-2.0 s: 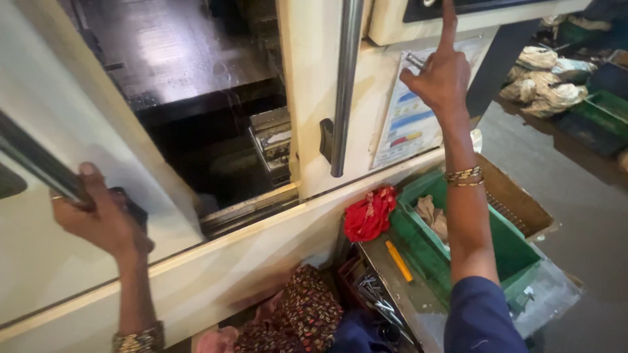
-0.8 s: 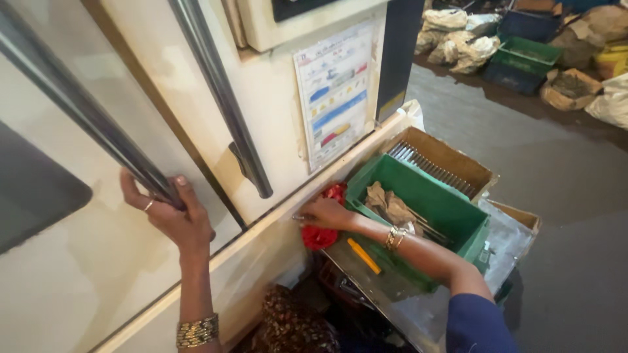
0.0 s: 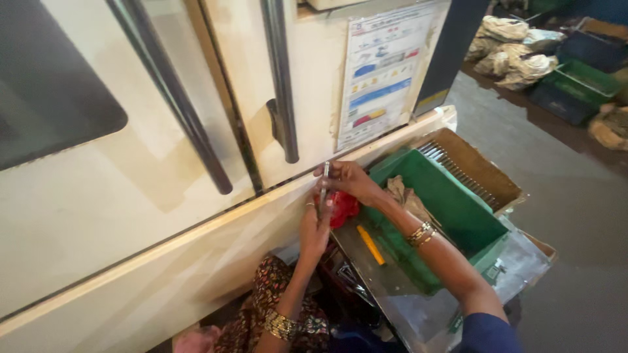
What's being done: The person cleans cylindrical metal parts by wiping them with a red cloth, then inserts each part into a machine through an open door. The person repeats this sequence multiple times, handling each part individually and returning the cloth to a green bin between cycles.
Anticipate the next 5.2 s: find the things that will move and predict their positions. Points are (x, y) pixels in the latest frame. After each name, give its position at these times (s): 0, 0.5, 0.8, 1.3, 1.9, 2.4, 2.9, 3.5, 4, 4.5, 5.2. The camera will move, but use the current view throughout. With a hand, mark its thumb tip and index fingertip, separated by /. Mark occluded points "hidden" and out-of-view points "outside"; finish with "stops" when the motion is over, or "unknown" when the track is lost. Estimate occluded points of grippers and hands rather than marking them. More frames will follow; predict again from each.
cylindrical metal part: (325, 180) (321, 185) (324, 185) (318, 181) (328, 208) (324, 209) (323, 211) (346, 168) (305, 198) (298, 202) (299, 198)
left hand: (329, 201)/(324, 199) (327, 203)/(334, 208) (327, 204)/(335, 199) (314, 209)/(304, 201) (318, 218)/(311, 203) (318, 220)/(313, 206) (323, 216)/(315, 201) (300, 213)/(284, 190) (302, 201)/(280, 181) (285, 198)/(265, 185) (293, 199)/(271, 185)
right hand: (322, 183)/(315, 174) (319, 182)/(312, 169) (322, 179)/(315, 163) (320, 188)/(317, 193) (325, 217)/(322, 212) (326, 218)/(321, 215) (322, 208)/(329, 211) (353, 154)/(352, 174) (318, 198)/(320, 210) (315, 220)/(309, 203) (307, 214)/(311, 203)

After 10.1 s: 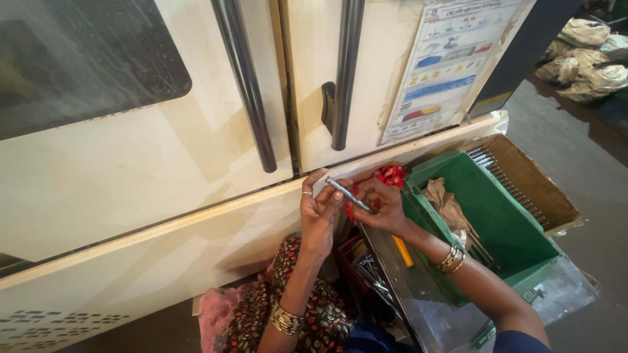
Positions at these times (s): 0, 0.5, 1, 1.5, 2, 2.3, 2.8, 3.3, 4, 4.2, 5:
cylindrical metal part: (348, 194) (348, 194) (349, 196) (346, 195) (336, 194) (332, 193) (333, 194) (340, 194) (344, 199) (339, 202) (327, 200)
left hand: (340, 193)/(325, 172) (339, 194)/(323, 171) (340, 194)/(323, 172) (336, 194)/(317, 172) (336, 196)/(311, 174) (330, 193)/(304, 174) (332, 193)/(308, 172) (339, 197)/(320, 174) (343, 201)/(323, 174) (337, 197)/(319, 175) (326, 193)/(305, 171)
right hand: (354, 204)/(360, 196) (351, 206)/(366, 202) (351, 205)/(359, 195) (348, 209)/(364, 205) (346, 210)/(347, 201) (347, 210)/(348, 203) (342, 211)/(346, 205) (342, 210)/(346, 202) (343, 216)/(338, 208) (341, 221)/(338, 218) (340, 222)/(339, 204)

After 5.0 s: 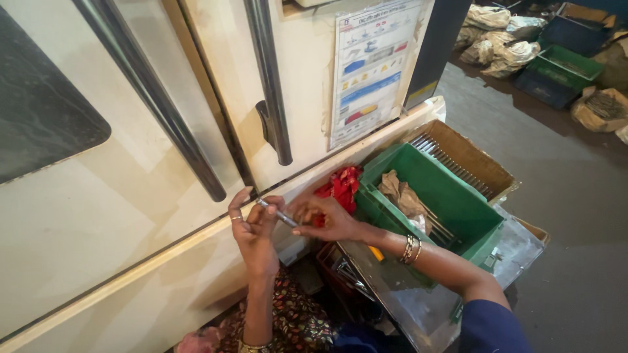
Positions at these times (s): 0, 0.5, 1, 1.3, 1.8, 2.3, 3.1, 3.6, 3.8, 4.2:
cylindrical metal part: (279, 214) (284, 210) (291, 210) (294, 211) (298, 212) (291, 208) (252, 212) (288, 214) (282, 212) (288, 211)
left hand: (274, 207)/(250, 190) (291, 210)/(270, 192) (291, 209)/(274, 189) (288, 209)/(275, 189) (294, 209)/(279, 189) (293, 207)/(272, 186) (256, 207)/(227, 187) (291, 212)/(266, 187) (283, 210)/(255, 186) (294, 213)/(266, 188)
right hand: (297, 232)/(293, 214) (300, 226)/(302, 216) (304, 222)/(305, 212) (305, 221)/(305, 208) (307, 219)/(311, 210) (305, 219)/(308, 205) (300, 242)/(289, 224) (300, 227)/(298, 226) (298, 227)/(299, 230) (296, 229)/(291, 218)

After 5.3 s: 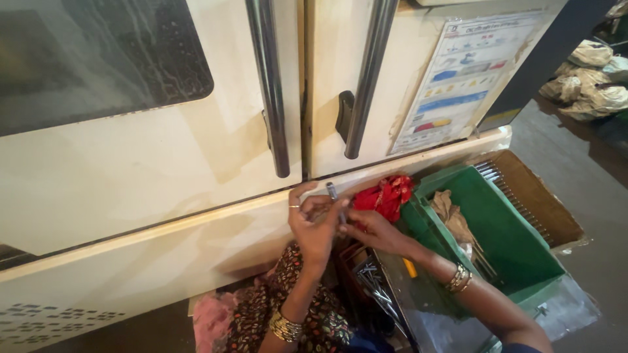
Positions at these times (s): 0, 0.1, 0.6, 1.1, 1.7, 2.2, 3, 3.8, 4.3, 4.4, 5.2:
cylindrical metal part: (337, 203) (331, 204) (333, 203) (323, 201) (331, 202) (330, 200) (329, 199) (331, 199) (330, 197) (326, 194) (356, 212)
left hand: (342, 202)/(318, 184) (333, 197)/(309, 180) (341, 201)/(317, 180) (330, 194)/(310, 173) (338, 197)/(320, 177) (339, 195)/(320, 175) (340, 197)/(318, 171) (346, 199)/(312, 170) (340, 197)/(313, 171) (337, 195)/(306, 170) (358, 215)/(347, 178)
right hand: (342, 230)/(342, 226) (343, 233)/(345, 229) (346, 227)/(336, 222) (348, 235)/(354, 219) (352, 230)/(364, 227) (350, 228)/(356, 219) (350, 222)/(358, 215) (348, 232)/(356, 220) (350, 225)/(361, 221) (350, 225)/(360, 219) (357, 216)/(354, 204)

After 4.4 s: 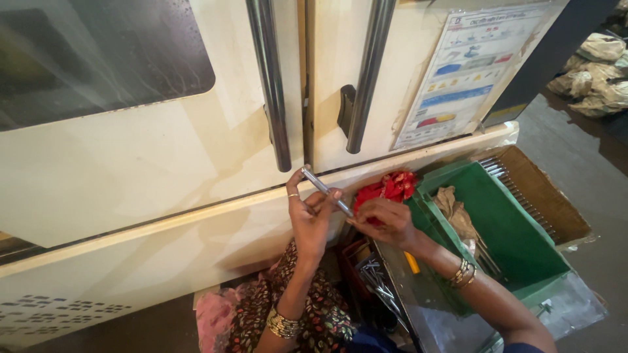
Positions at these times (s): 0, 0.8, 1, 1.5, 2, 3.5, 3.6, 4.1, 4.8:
cylindrical metal part: (328, 192) (358, 210) (364, 220) (374, 230) (337, 199) (335, 193) (333, 193) (327, 194) (318, 195)
left hand: (339, 192)/(308, 168) (360, 212)/(349, 176) (359, 219)/(361, 188) (367, 227)/(379, 210) (347, 202)/(325, 168) (340, 192)/(317, 175) (338, 191)/(314, 175) (332, 191)/(308, 177) (325, 192)/(300, 180)
right hand: (352, 223)/(362, 216) (359, 213)/(356, 202) (363, 210)/(355, 199) (367, 213)/(360, 198) (371, 199)/(360, 195) (358, 218)/(372, 215) (359, 215)/(370, 210) (359, 213)/(359, 199) (361, 211)/(360, 200)

